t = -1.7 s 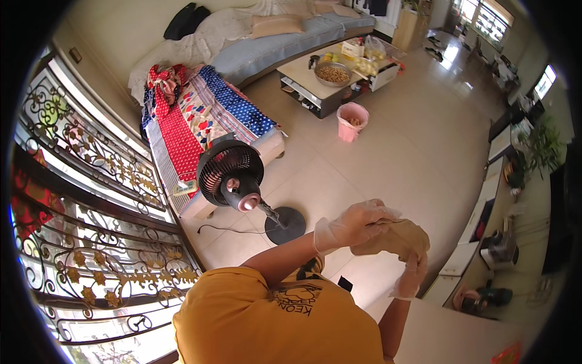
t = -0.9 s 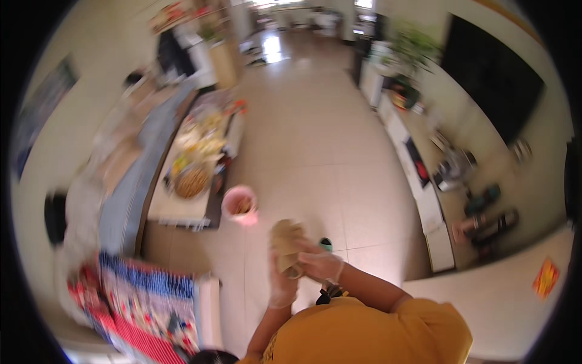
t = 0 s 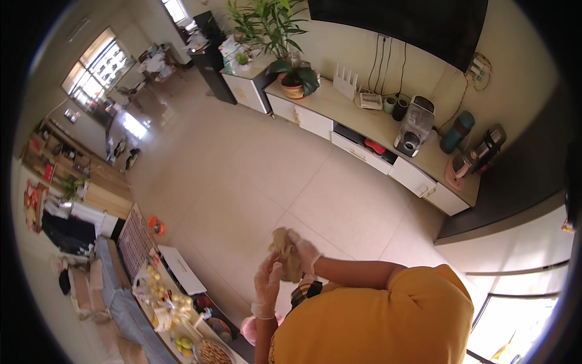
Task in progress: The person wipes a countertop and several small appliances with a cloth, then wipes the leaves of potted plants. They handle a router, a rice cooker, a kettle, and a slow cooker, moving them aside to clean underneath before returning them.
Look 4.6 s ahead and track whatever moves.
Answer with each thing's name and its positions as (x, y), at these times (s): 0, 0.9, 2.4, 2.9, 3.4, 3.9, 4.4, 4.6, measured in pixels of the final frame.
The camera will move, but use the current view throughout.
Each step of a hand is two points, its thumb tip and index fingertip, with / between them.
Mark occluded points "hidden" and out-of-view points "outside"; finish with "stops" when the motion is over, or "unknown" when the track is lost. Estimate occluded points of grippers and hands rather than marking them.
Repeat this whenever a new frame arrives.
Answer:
beige cleaning cloth: (286, 253) (347, 132) (355, 130) (356, 126) (348, 115) (341, 105) (356, 132) (366, 132)
left hand: (276, 266)/(272, 255) (289, 134)/(288, 134) (332, 86)/(328, 79) (334, 84)/(334, 83) (344, 77)/(346, 75) (341, 75)/(342, 74) (331, 82)/(332, 79) (331, 85)/(331, 83)
right hand: (291, 231)/(279, 238) (343, 130)/(347, 129) (347, 136)/(352, 129) (348, 132)/(351, 127) (329, 92)/(332, 88) (335, 110)/(341, 103) (355, 139)/(357, 133) (360, 139)/(366, 131)

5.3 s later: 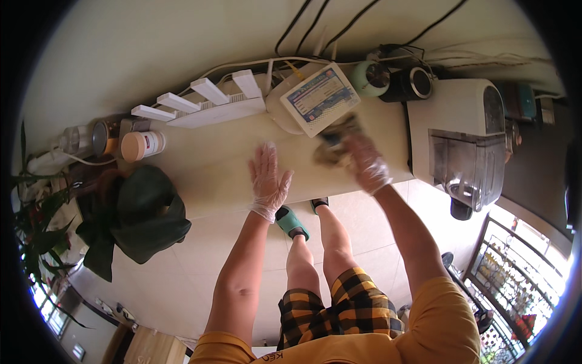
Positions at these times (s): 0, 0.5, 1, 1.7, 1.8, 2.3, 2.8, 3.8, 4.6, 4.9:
beige cleaning cloth: (336, 144) (322, 143) (375, 163) (314, 101) (322, 104) (365, 149) (363, 136) (323, 114) (333, 143) (375, 127)
white modem with blue label: (320, 99) (320, 99) (320, 99) (318, 94) (312, 95) (324, 98) (319, 96) (308, 79) (314, 89) (315, 86)
left hand: (290, 170)/(270, 146) (284, 168)/(271, 146) (282, 169)/(271, 149) (317, 132)/(286, 104) (317, 134)/(288, 106) (314, 138)/(294, 107) (305, 120)/(304, 116) (280, 105)/(286, 101) (293, 114)/(294, 109) (293, 109)/(292, 104)
right hand: (350, 156)/(347, 137) (305, 169)/(310, 145) (369, 169)/(382, 151) (322, 117)/(311, 93) (331, 109)/(326, 83) (365, 152)/(365, 142) (360, 130)/(355, 115) (315, 123)/(308, 101) (334, 165)/(323, 149) (360, 130)/(370, 115)

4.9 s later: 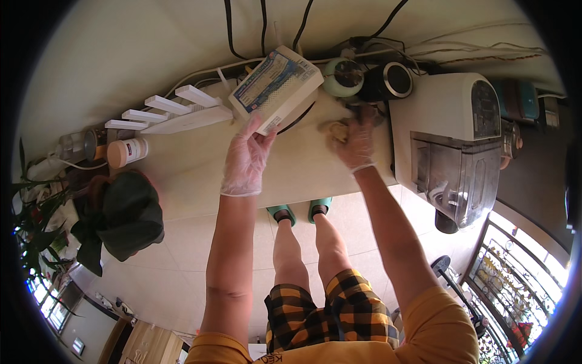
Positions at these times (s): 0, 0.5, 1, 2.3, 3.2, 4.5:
beige cleaning cloth: (352, 127) (323, 142) (359, 136) (326, 154) (346, 136) (357, 126)
white modem with blue label: (276, 89) (271, 98) (278, 95) (275, 97) (286, 95) (286, 95)
small mint green bottle: (343, 77) (343, 77) (343, 77) (343, 77) (346, 59) (349, 72)
black cup with silver rim: (387, 82) (387, 82) (387, 82) (387, 82) (387, 82) (391, 63)
left hand: (253, 115)/(257, 109) (259, 125)/(261, 121) (260, 122)/(256, 117) (261, 121)/(263, 117) (357, 78)/(335, 38) (397, 79)/(385, 35)
right hand: (335, 131)/(346, 116) (329, 167)/(323, 140) (354, 149)/(364, 128) (310, 176)/(322, 152) (344, 165)/(346, 137) (347, 152)/(352, 126)

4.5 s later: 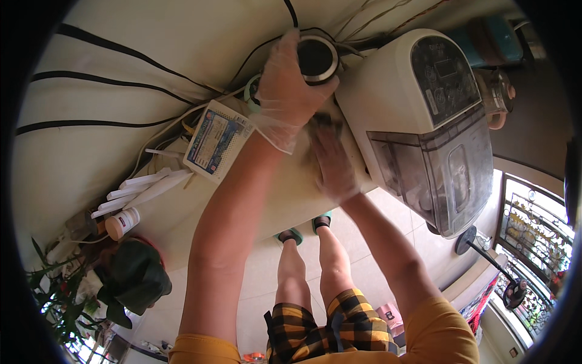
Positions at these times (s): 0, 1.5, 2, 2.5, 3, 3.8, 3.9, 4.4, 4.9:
beige cleaning cloth: (320, 136) (360, 217) (220, 234) (381, 266) (477, 179) (470, 141) (460, 148) (504, 147) (520, 118)
black cup with silver rim: (314, 62) (320, 81) stops
left hand: (333, 75)/(297, 33) (291, 227)/(283, 206) (245, 248)/(236, 239) (294, 279)/(285, 263) (450, 213)/(413, 170) (436, 197)/(400, 165) (441, 197)/(402, 168) (456, 209)/(439, 181) (448, 175)/(392, 177)
right hand: (318, 166)/(314, 138) (356, 231)/(365, 207) (234, 247)/(221, 233) (399, 262)/(387, 243) (454, 212)/(486, 169) (461, 168)/(463, 144) (455, 173)/(452, 148) (513, 139)/(508, 104) (537, 103)/(518, 79)

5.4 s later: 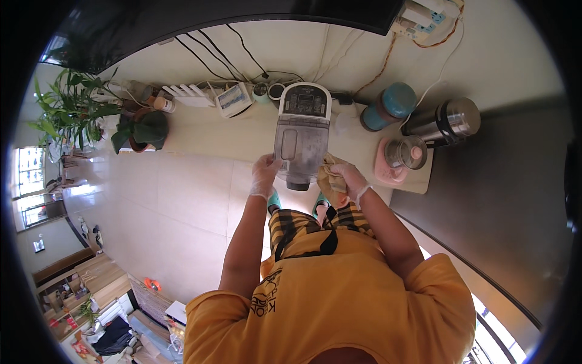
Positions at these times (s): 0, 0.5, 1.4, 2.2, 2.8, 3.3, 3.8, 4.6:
beige cleaning cloth: (333, 183) (310, 217) (332, 188) (329, 179) (341, 171) (354, 164) (301, 107) (311, 90)
clear plastic appliance lid: (301, 148) (266, 196) (303, 155) (299, 148) (301, 149) stops
left hand: (280, 161)/(276, 156) (251, 219)/(249, 209) (279, 167)/(279, 162) (275, 163)/(271, 156) (278, 162)/(273, 157) (311, 167)/(295, 143) (307, 152)/(290, 132) (304, 153)/(291, 133)
right hand: (330, 170)/(324, 163) (306, 217)/(296, 202) (331, 181)/(324, 167) (327, 169)/(322, 160) (345, 161)/(342, 148) (359, 156)/(355, 144) (304, 122)/(296, 103) (304, 101)/(297, 89)

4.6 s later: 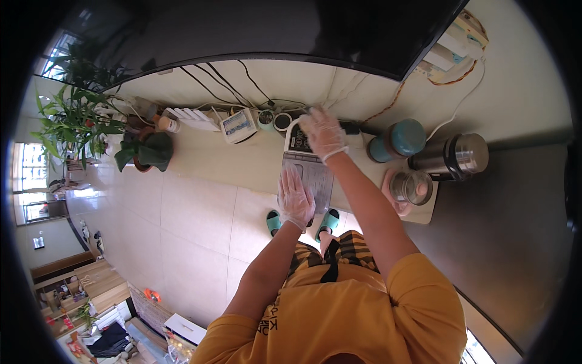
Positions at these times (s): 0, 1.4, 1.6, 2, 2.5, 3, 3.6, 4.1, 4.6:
beige cleaning cloth: (316, 123) (307, 166) (316, 196) (361, 185) (337, 200) (352, 203) (347, 144) (358, 157) (369, 172)
left hand: (307, 189)/(294, 169) (294, 190)/(280, 171) (293, 189)/(280, 171) (299, 190)/(285, 174) (302, 197)/(289, 177) (358, 166)/(336, 155) (356, 168)/(340, 158) (353, 163)/(340, 150) (350, 165)/(336, 150)
right hand: (308, 135)/(302, 122) (303, 191)/(300, 170) (315, 213)/(312, 195) (359, 187)/(371, 180) (336, 203)/(334, 192) (341, 208)/(347, 190) (342, 144)/(344, 136) (337, 162)/(338, 154) (365, 176)/(373, 166)

